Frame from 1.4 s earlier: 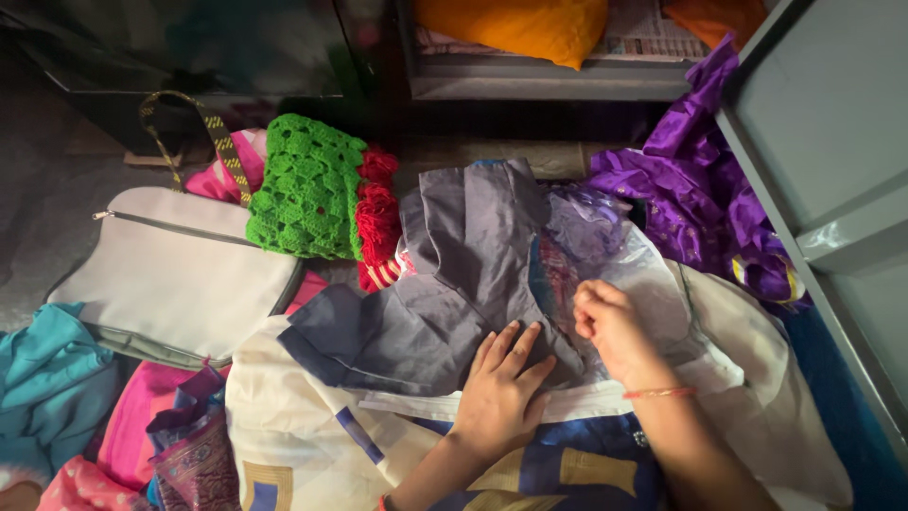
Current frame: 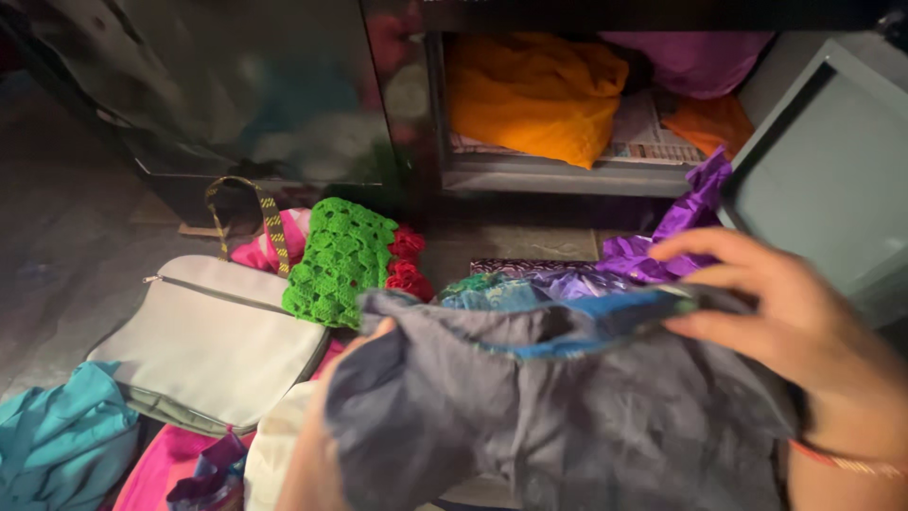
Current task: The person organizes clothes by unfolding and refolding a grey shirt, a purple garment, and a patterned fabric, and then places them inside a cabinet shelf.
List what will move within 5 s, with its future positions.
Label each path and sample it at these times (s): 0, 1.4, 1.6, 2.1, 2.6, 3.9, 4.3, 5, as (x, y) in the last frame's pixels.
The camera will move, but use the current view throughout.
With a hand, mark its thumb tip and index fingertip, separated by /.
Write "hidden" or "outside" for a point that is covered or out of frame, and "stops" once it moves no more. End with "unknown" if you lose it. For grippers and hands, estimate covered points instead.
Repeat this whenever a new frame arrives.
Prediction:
grey blouse with blue trim: (553, 405) (523, 376) (511, 387) (516, 391) (518, 390) (530, 382) (524, 388) (534, 404)
left hand: (404, 353)/(426, 352) (446, 329)/(430, 338) (422, 353)/(422, 362) (426, 371)/(418, 349) (430, 371)/(428, 343) (436, 328)/(427, 342) (445, 325)/(442, 331) (435, 345)/(430, 348)
right hand: (683, 327)/(665, 272) (515, 408)/(502, 371) (533, 386)/(531, 349) (553, 348)/(565, 318) (526, 342)/(521, 331) (548, 343)/(562, 295) (559, 341)/(571, 310) (589, 322)/(590, 289)

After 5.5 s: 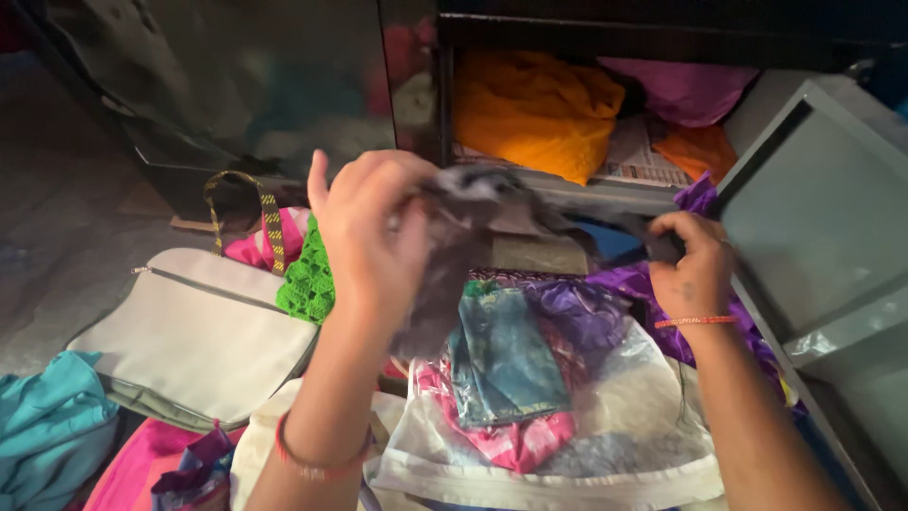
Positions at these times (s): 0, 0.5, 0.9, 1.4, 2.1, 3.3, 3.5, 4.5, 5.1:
grey blouse with blue trim: (482, 227) (509, 345) (520, 360) (518, 367) (514, 370) (552, 363) (555, 368) (545, 352) (421, 308)
left hand: (420, 215)/(427, 200) (571, 474)/(578, 456) (500, 458)/(517, 406) (463, 453)/(464, 393) (415, 362)/(359, 360) (594, 378)/(604, 352) (567, 344)/(582, 369) (508, 356)/(485, 318) (469, 334)/(441, 314)
right hand: (650, 258)/(651, 238) (582, 475)/(571, 394) (608, 483)/(575, 458) (593, 507)/(579, 484) outside/(569, 466) outside/(556, 490) (618, 444)/(609, 413) (520, 406)/(522, 351) (452, 355)/(452, 335)

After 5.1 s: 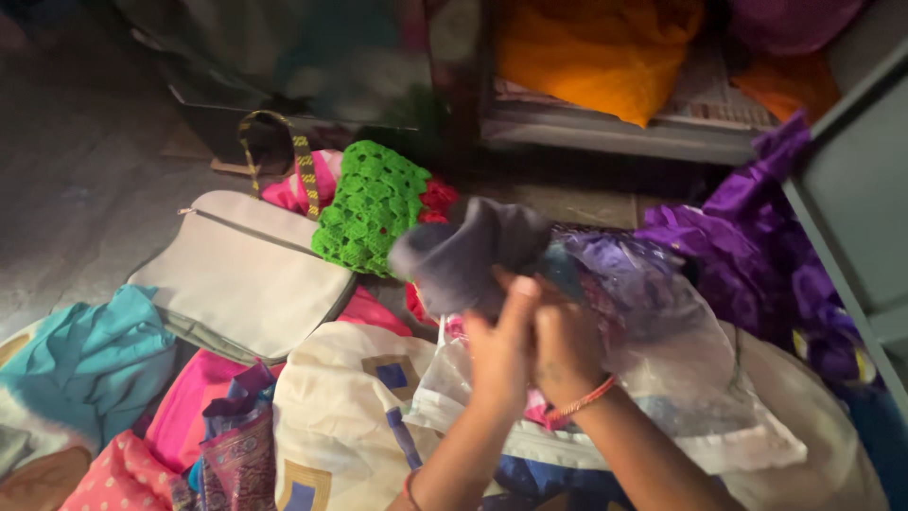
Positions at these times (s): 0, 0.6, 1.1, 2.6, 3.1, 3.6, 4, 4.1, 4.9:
grey blouse with blue trim: (471, 258) (303, 297) (273, 278) (318, 261) stops
lavender satin blouse: (620, 273) (620, 273) (620, 273) (620, 273) (620, 273) (620, 273) (620, 273) (620, 273) (649, 248)
left hand: (527, 289)/(495, 266) (321, 298)/(308, 288) (289, 293)/(291, 307) (334, 289)/(307, 259) (594, 409)/(584, 303) (582, 385)/(595, 341) (590, 383)/(596, 350) (592, 379)/(598, 349) (622, 297)/(629, 281)
right hand: (507, 310)/(506, 289) (516, 326)/(513, 292) (514, 333)/(510, 299) (510, 318)/(504, 287) (646, 365)/(642, 331) (639, 439)/(648, 350) (647, 430)/(654, 355) (652, 415)/(652, 362) (639, 275)/(680, 225)

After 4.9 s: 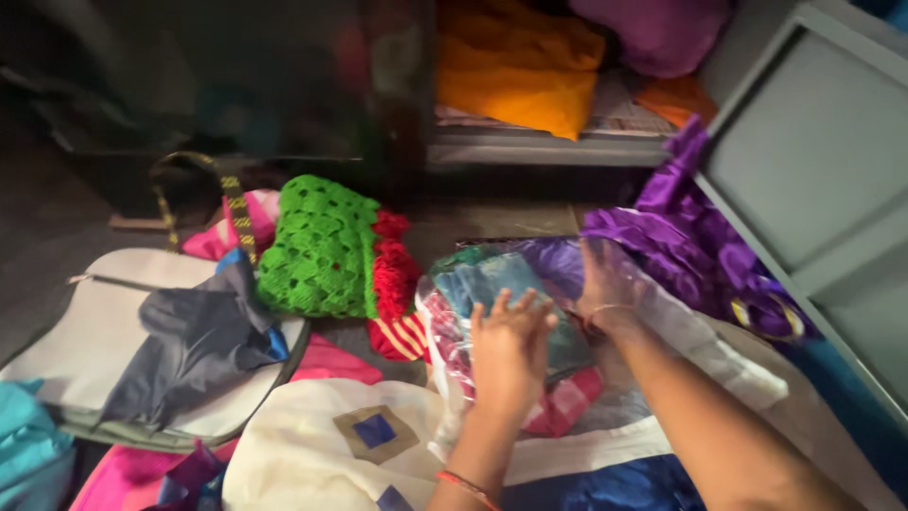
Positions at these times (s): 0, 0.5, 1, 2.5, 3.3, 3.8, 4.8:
lavender satin blouse: (560, 265) (573, 283) hidden (535, 314) (515, 317) (503, 308) (526, 336)
left hand: (545, 320)/(548, 302) (547, 311)/(550, 302) (525, 376)/(526, 377) (388, 308)/(398, 293) (332, 272)/(326, 264) (526, 430)/(510, 337) (364, 421)/(393, 388)
right hand: (557, 293)/(583, 240) (589, 338)/(572, 316) unknown

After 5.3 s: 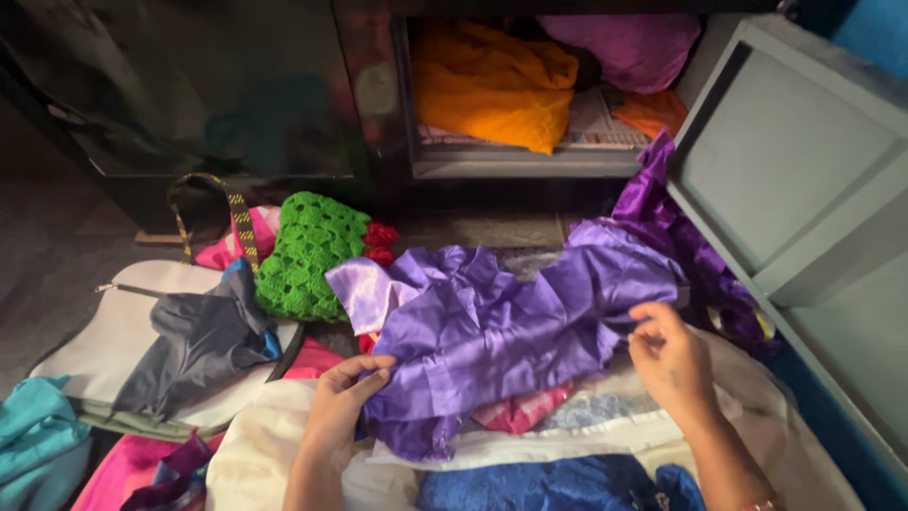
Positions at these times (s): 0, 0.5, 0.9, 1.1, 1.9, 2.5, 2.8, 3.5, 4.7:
lavender satin blouse: (504, 334) (512, 335) (533, 336) (535, 335) (516, 305) (502, 352) (507, 345) (537, 333) (535, 338)
left hand: (386, 376)/(392, 363) (383, 366)/(382, 334) (378, 388)/(388, 355) (381, 389)/(394, 360) (362, 223)/(365, 218) (380, 332)/(364, 307) (387, 317)/(367, 303) (404, 329)/(400, 287) (512, 351)/(507, 341)
right hand: (632, 336)/(632, 315) (665, 342)/(657, 315) (746, 376)/(732, 379) (754, 370)/(737, 372) (736, 222)/(727, 195) (580, 297)/(584, 276) (610, 283)/(622, 281) (644, 277)/(638, 215) (645, 334)/(654, 313)

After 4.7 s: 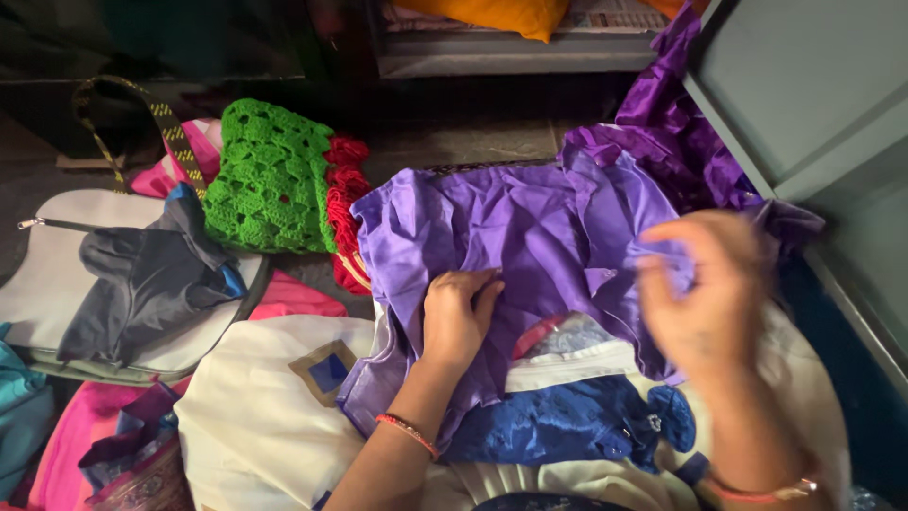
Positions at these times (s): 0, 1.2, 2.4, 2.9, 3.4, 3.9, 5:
left hand: (498, 284)/(492, 272) (500, 295)/(502, 295) (500, 295)/(503, 294) (499, 296)/(503, 285) (500, 302)/(504, 299) (510, 304)/(506, 301) (394, 356)/(377, 346)
right hand: (655, 261)/(670, 237) (525, 290)/(522, 280) (524, 295)/(519, 284) (529, 296)/(523, 286) (530, 298)/(523, 294) (531, 299)/(527, 296) (707, 247)/(741, 225)

